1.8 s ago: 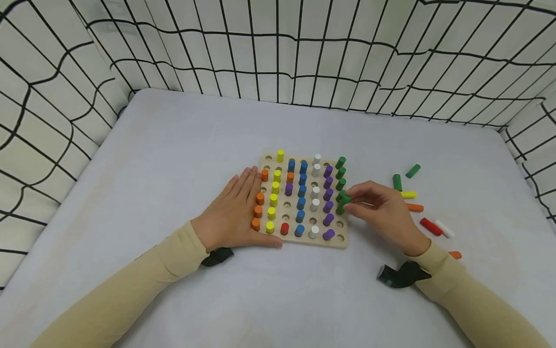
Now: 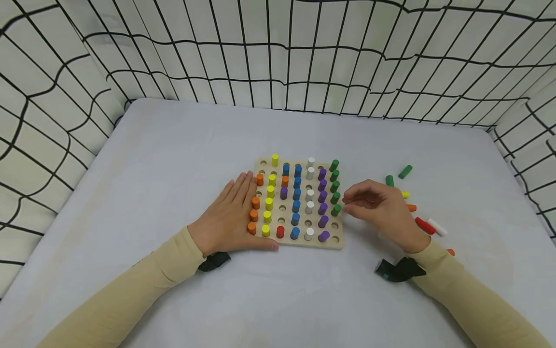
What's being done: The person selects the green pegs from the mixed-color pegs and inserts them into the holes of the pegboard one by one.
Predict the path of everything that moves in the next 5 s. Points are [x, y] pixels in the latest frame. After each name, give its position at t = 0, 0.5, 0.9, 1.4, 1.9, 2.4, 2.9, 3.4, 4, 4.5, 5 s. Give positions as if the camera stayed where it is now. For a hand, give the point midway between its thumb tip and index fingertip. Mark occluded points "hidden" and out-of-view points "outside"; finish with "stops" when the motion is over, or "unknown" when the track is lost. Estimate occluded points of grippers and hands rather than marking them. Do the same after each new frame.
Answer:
right hand: [334, 203] [357, 182] [369, 165] [379, 149] [380, 157] [380, 167] [377, 175] [373, 176] [370, 178] [375, 173] [374, 170]

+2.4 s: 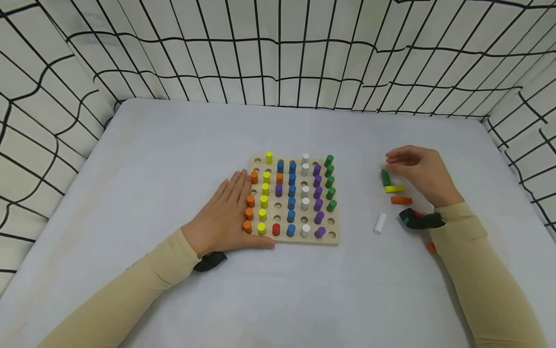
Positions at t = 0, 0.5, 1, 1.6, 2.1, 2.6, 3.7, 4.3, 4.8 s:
green cylindrical peg: [386, 178] [385, 177] [382, 178] [381, 178] [386, 174] [382, 170] [361, 176] [353, 199] [345, 212]
right hand: [374, 162] [371, 169] [368, 171] [365, 173] [370, 167] [369, 165] [347, 171] [341, 195] [335, 207]

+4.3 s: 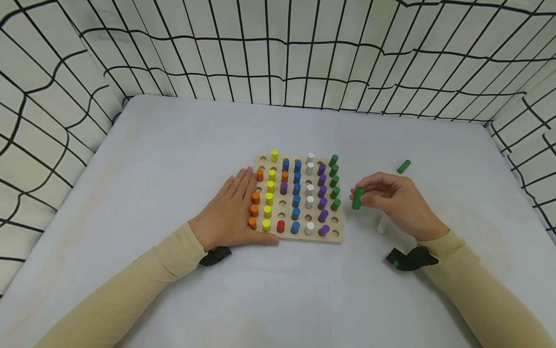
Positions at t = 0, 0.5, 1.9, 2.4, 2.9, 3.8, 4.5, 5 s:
green cylindrical peg: [358, 198] [350, 210] [338, 217] stops
right hand: [346, 194] [340, 206] [329, 216] [328, 218] [330, 215] [341, 204] [378, 168] [396, 149]

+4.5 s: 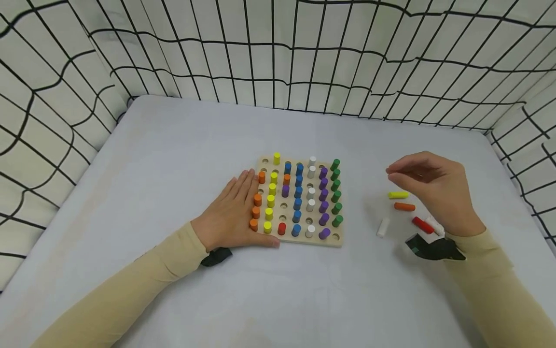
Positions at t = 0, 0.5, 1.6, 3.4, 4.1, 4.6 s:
right hand: [380, 172] [398, 154] [401, 151] [392, 167] [388, 173] [386, 176]

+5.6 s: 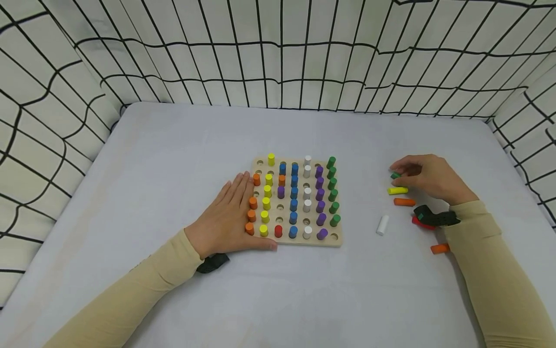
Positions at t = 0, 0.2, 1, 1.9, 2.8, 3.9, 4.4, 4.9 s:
green cylindrical peg: [397, 175] [397, 175] [403, 165] [398, 159] [380, 171] [359, 197] [354, 207] [351, 216]
right hand: [380, 178] [379, 177] [384, 167] [381, 161] [364, 168] [347, 196] [342, 205] [340, 216]

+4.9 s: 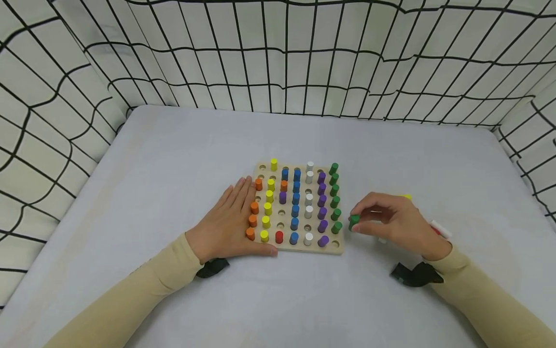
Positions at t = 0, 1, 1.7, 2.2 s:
green cylindrical peg: [354, 222] [343, 237] [339, 241] [337, 241]
right hand: [342, 223] [334, 236] [329, 240] [327, 239]

